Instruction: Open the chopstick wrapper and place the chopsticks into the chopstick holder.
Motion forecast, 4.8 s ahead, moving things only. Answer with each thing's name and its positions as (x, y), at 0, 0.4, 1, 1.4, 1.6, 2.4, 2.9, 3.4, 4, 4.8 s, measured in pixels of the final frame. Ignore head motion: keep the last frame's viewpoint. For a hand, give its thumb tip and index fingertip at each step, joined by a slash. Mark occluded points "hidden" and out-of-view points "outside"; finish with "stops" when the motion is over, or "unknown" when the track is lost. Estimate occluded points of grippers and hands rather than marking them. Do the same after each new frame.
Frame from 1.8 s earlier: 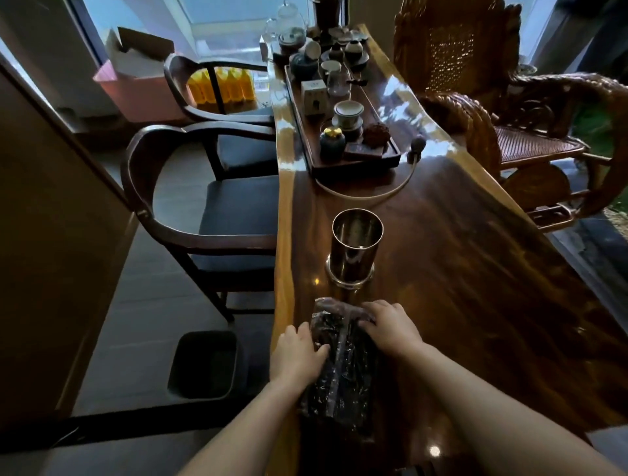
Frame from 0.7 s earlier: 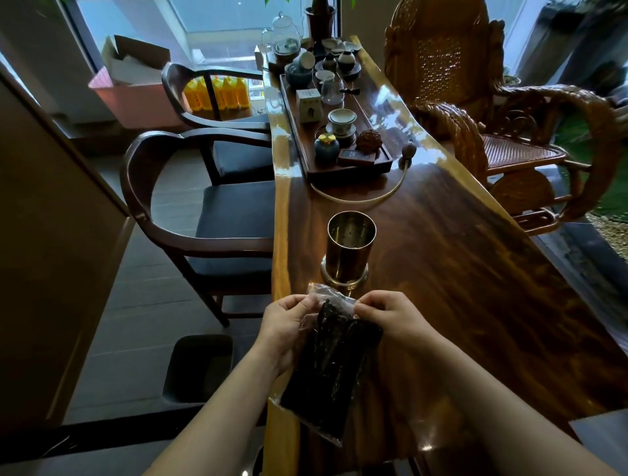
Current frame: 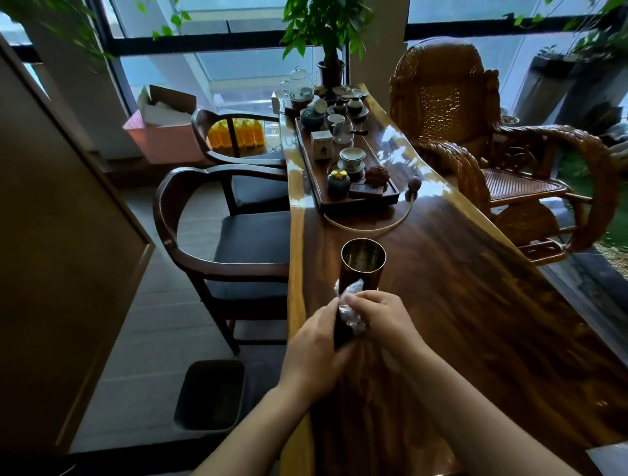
clear plastic chopstick wrapper: (349, 312) (317, 358) (311, 378) (312, 379) (317, 379) (348, 331) (338, 332) (339, 320) (334, 295) (315, 284)
bundle of black chopsticks: (343, 329) (315, 366) (304, 395) (307, 397) (312, 400) (342, 326) (331, 343) (340, 310) (329, 304) (326, 308)
left hand: (358, 334)/(341, 295) (322, 304)/(331, 298) (319, 318)/(328, 330) (332, 334)/(336, 327) (338, 333)/(339, 327) (347, 326)/(321, 307) (327, 306)/(331, 310) (333, 290)/(322, 282) (303, 276)/(303, 277) (265, 266)/(260, 267)
right hand: (344, 295)/(338, 301) (333, 311)/(328, 284) (335, 295)/(338, 300) (336, 311)/(350, 310) (357, 286)/(360, 304) (347, 274)/(340, 292) (353, 279)/(360, 282) (343, 278)/(348, 262) (351, 275)/(361, 229) (330, 275)/(334, 274)

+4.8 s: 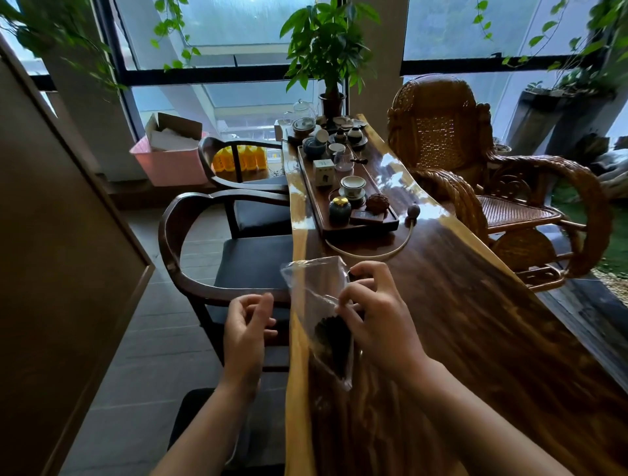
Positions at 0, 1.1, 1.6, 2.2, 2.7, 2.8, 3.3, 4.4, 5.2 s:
clear plastic chopstick wrapper: (322, 316) (318, 285) (396, 290) (442, 282) (434, 272) (428, 269) (413, 265) (415, 250) (419, 247)
bundle of black chopsticks: (334, 341) (334, 310) (415, 320) (452, 316) (446, 301) (443, 294) (418, 284) (418, 269) (404, 269)
left hand: (272, 297)/(266, 297) (332, 291)/(335, 292) (370, 287)/(386, 286) (422, 283)/(415, 278) (419, 276)/(421, 277) (414, 271)/(419, 273) (410, 275)/(427, 280) (398, 288)/(411, 293) (372, 236)/(376, 231)
right hand: (336, 306)/(340, 305) (374, 369)/(380, 327) (477, 300)/(459, 298) (517, 290)/(501, 290) (502, 267)/(488, 270) (490, 256)/(478, 260) (468, 240)/(461, 246) (485, 251)/(477, 250) (473, 239)/(465, 240)

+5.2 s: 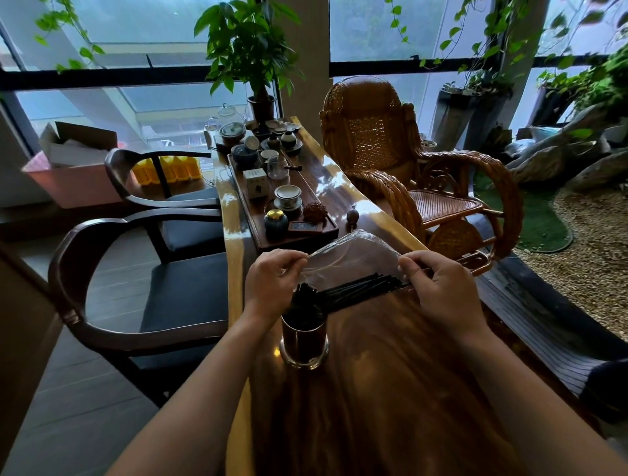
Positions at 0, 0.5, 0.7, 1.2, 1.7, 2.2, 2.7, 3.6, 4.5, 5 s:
clear plastic chopstick wrapper: (351, 270) (339, 266) (334, 264) (332, 256) (322, 253) (315, 251) (317, 256) (318, 245) (317, 253) (322, 242)
bundle of black chopsticks: (339, 297) (329, 294) (324, 292) (323, 292) (320, 293) (312, 293) (309, 296) stops
left hand: (302, 261)/(306, 255) (289, 263)/(295, 257) (282, 263)/(288, 258) (279, 259)/(285, 255) (275, 258)/(281, 256) (265, 259)/(272, 256) (266, 260)/(272, 258) (284, 322)/(276, 312) (321, 329)/(294, 298) (324, 329)/(293, 292)
right hand: (404, 259)/(397, 259) (390, 245)/(391, 234) (389, 253)/(407, 221) (372, 256)/(366, 256) (377, 237)/(367, 229) (359, 239)/(353, 237) (352, 241)/(342, 243) (369, 232)/(351, 238) (353, 249)/(350, 248) (357, 241)/(348, 242)

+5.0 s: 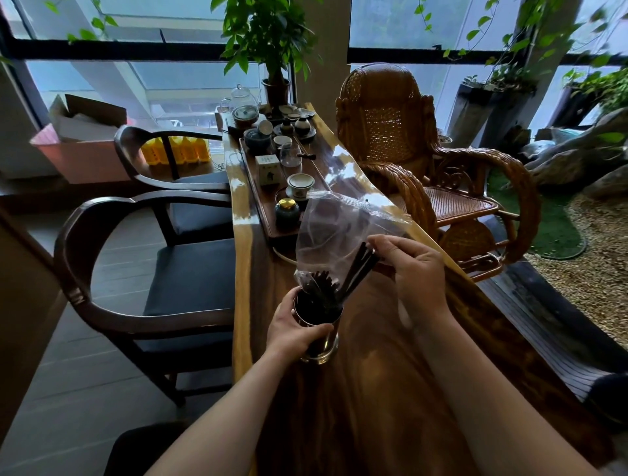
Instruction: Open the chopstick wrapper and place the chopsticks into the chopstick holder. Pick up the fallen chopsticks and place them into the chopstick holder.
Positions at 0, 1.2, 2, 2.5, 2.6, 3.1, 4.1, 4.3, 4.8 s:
clear plastic chopstick wrapper: (343, 238) (355, 233) (362, 221) (365, 222) (361, 223) (361, 218) (417, 272) (416, 294) (395, 327)
left hand: (336, 328)/(304, 286) (319, 316)/(330, 287) (331, 297)/(325, 287) (333, 308)/(328, 304) (329, 305)/(327, 295) (327, 302)/(326, 294) (291, 322)/(280, 296) (291, 372)/(284, 353) (288, 414)/(290, 396)
right hand: (381, 239)/(371, 239) (402, 233)/(390, 233) (412, 219)/(401, 217) (415, 215)/(404, 214) (410, 216)/(399, 214) (404, 209)/(393, 209) (453, 297)/(442, 289) (444, 324)/(436, 315) (414, 350)/(407, 349)

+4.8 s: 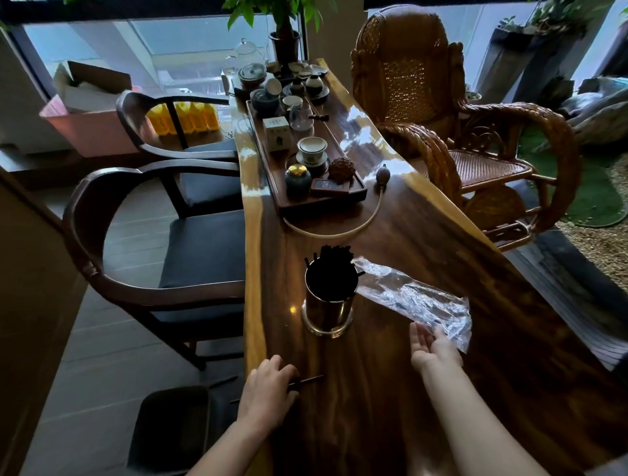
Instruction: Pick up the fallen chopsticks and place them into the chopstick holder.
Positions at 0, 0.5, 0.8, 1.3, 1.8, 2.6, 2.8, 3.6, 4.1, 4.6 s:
clear plastic chopstick wrapper: (414, 300) (428, 314) stops
single black chopstick: (292, 385) (295, 378) (288, 360) (269, 351) (180, 378) (157, 400) (173, 392) (185, 387) (186, 380) (182, 381)
single black chopstick: hidden hidden hidden hidden (271, 420) (271, 420) (271, 420) (270, 400) (273, 387) (223, 378)
left hand: (301, 387)/(303, 368) (300, 368)/(302, 367) (289, 362)/(292, 357) (272, 360)/(272, 352) (171, 398)/(176, 386) (154, 408)/(155, 403) (168, 398)/(171, 395) (182, 394)/(185, 390) (183, 385)/(186, 380) (179, 386)/(182, 382)
right hand: (434, 325)/(427, 324) (421, 340)/(415, 342) (346, 362)/(343, 359) (274, 345)/(266, 347) (181, 368)/(179, 366) (234, 415)/(232, 417) (256, 409)/(254, 411) (264, 396)/(271, 398) (275, 388)/(274, 385) (227, 383)/(225, 380)

